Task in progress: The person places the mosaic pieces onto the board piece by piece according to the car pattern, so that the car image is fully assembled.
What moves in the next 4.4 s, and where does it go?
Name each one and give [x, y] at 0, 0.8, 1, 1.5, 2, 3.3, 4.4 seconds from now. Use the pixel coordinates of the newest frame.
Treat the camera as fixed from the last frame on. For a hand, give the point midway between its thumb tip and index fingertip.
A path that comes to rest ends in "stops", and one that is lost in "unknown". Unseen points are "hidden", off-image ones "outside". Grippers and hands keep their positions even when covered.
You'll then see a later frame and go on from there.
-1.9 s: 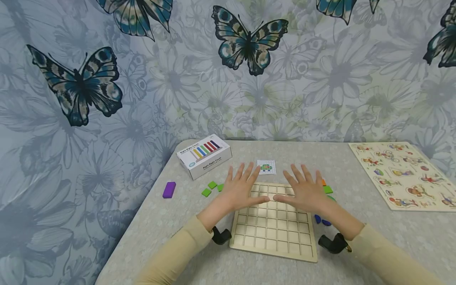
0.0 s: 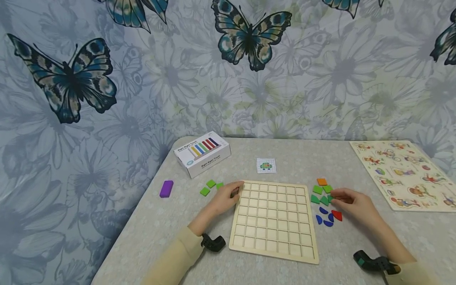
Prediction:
dark green quarter-circle tile: [331, 199] [331, 199] [332, 198] [322, 187] [288, 189] [282, 205] [281, 205]
right hand: [324, 196] [325, 198] [326, 196] [316, 186] [283, 188] [273, 205] [274, 202]

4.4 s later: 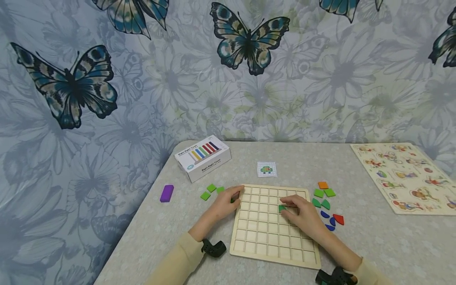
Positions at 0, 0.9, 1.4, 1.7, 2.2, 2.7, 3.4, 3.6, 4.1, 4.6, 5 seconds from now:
light green square tile: [329, 192] [329, 192] [329, 192] [329, 192] [329, 192] [329, 186] [303, 177] [290, 184] [272, 195] [273, 202] [273, 206]
right hand: [275, 206] [316, 178] [323, 186] [324, 188] [325, 190] [326, 186] [301, 177] [287, 184] [269, 195] [268, 202] [268, 206]

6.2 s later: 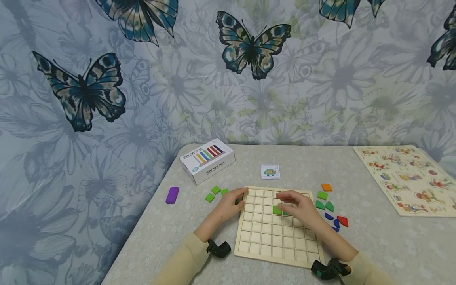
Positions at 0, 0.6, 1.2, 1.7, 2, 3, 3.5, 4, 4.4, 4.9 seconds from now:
dark green quarter-circle tile: [329, 206] [329, 206] [329, 206] [329, 203] [329, 203] [332, 201] [323, 195] [300, 191] [279, 196] [267, 199]
right hand: [271, 201] [305, 181] [321, 197] [322, 202] [322, 202] [327, 200] [318, 194] [296, 191] [274, 195] [262, 197]

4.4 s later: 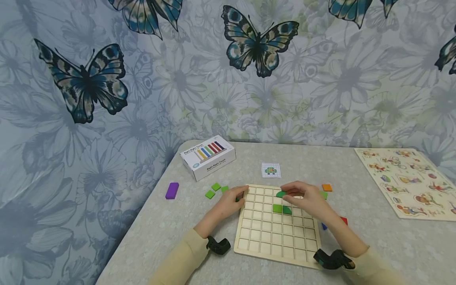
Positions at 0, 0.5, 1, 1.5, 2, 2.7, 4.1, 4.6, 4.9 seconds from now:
dark green quarter-circle tile: [281, 194] [268, 197] [267, 201] [268, 206] stops
right hand: [276, 193] [264, 195] [263, 200] [262, 205] [262, 207] [280, 183] [315, 200] [322, 199] [321, 199]

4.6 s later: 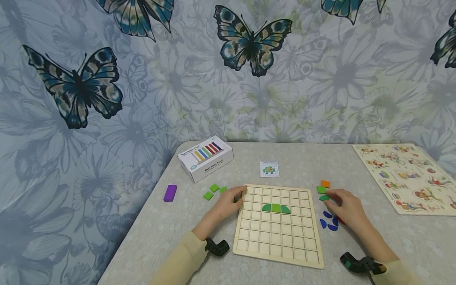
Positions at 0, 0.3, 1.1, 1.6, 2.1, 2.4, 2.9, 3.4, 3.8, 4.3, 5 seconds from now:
dark green quarter-circle tile: [323, 198] [323, 198] [322, 192] [294, 184] [264, 195] [255, 203] [255, 211] [256, 215] stops
right hand: [320, 197] [320, 197] [318, 191] [291, 184] [261, 196] [251, 204] [250, 211] [250, 216] [250, 216] [250, 205] [311, 184]

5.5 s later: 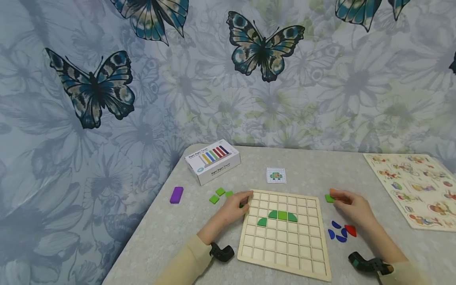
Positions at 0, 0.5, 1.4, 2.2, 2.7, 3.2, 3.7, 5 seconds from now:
light green square tile: [329, 198] [330, 198] [329, 199] [329, 190] [292, 195] [274, 214] [273, 221] [272, 222]
right hand: [325, 195] [326, 196] [325, 197] [323, 189] [288, 196] [268, 215] [266, 222] [318, 178]

